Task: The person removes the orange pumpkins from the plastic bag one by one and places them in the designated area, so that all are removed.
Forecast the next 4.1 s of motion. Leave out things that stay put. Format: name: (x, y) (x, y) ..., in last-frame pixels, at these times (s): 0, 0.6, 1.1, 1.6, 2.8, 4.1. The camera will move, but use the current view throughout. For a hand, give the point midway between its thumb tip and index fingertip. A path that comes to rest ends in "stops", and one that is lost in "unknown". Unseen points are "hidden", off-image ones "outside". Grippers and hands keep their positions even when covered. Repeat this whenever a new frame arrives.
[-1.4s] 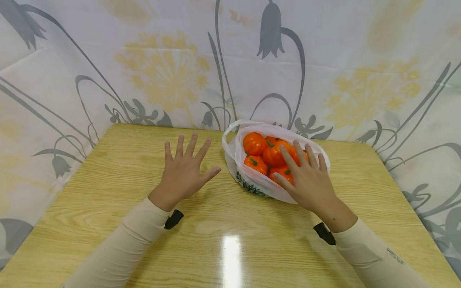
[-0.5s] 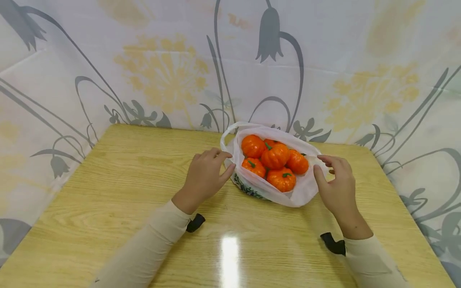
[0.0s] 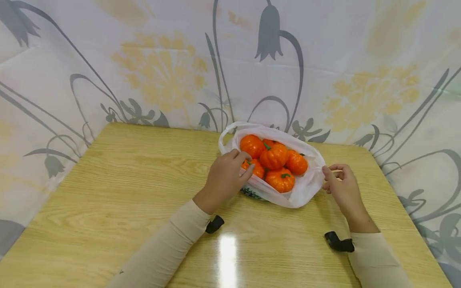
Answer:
right hand: (325, 167) (314, 184) stops

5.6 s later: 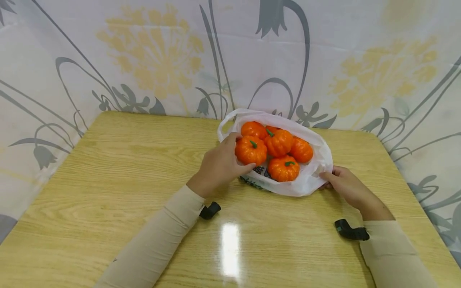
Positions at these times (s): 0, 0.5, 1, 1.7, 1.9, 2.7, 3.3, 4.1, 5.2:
small orange pumpkin: (251, 150) (243, 136) (230, 125) (210, 119) (204, 119) (197, 132) stops
left hand: (250, 151) (242, 137) (230, 127) (209, 121) (204, 121) (197, 133) (196, 134) (197, 134) (199, 115)

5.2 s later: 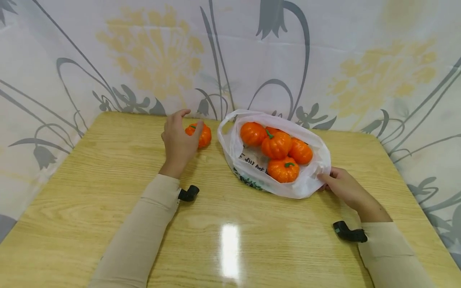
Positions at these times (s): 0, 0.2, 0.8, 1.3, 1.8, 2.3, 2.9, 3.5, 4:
left hand: (199, 116) (207, 118) (229, 128) (244, 138) (260, 143) (275, 144) (277, 149) (279, 151) (277, 148)

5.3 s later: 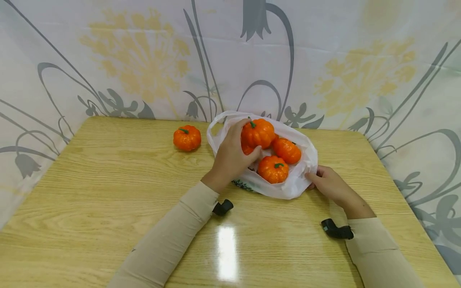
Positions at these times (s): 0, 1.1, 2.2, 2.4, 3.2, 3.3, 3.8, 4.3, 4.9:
small orange pumpkin: (258, 134) (245, 124) (236, 121) (227, 121) (181, 121) (177, 121) (165, 122) (157, 129) (157, 136)
left hand: (256, 133) (244, 124) (234, 120) (226, 122) (180, 123) (176, 123) (165, 124) (157, 132) (157, 139)

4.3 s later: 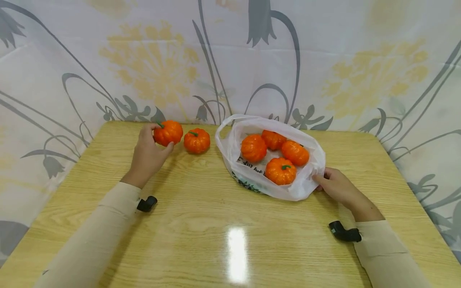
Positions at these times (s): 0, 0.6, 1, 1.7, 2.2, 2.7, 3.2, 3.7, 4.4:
small orange pumpkin: (168, 133) (168, 139) stops
left hand: (169, 135) (168, 141) (169, 142) (172, 144) (174, 144) (176, 142) (195, 140) (209, 141) (231, 142)

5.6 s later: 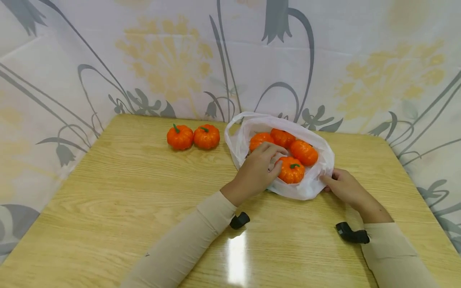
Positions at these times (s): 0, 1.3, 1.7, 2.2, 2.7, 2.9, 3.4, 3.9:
left hand: (285, 159) (291, 165) (292, 169) stops

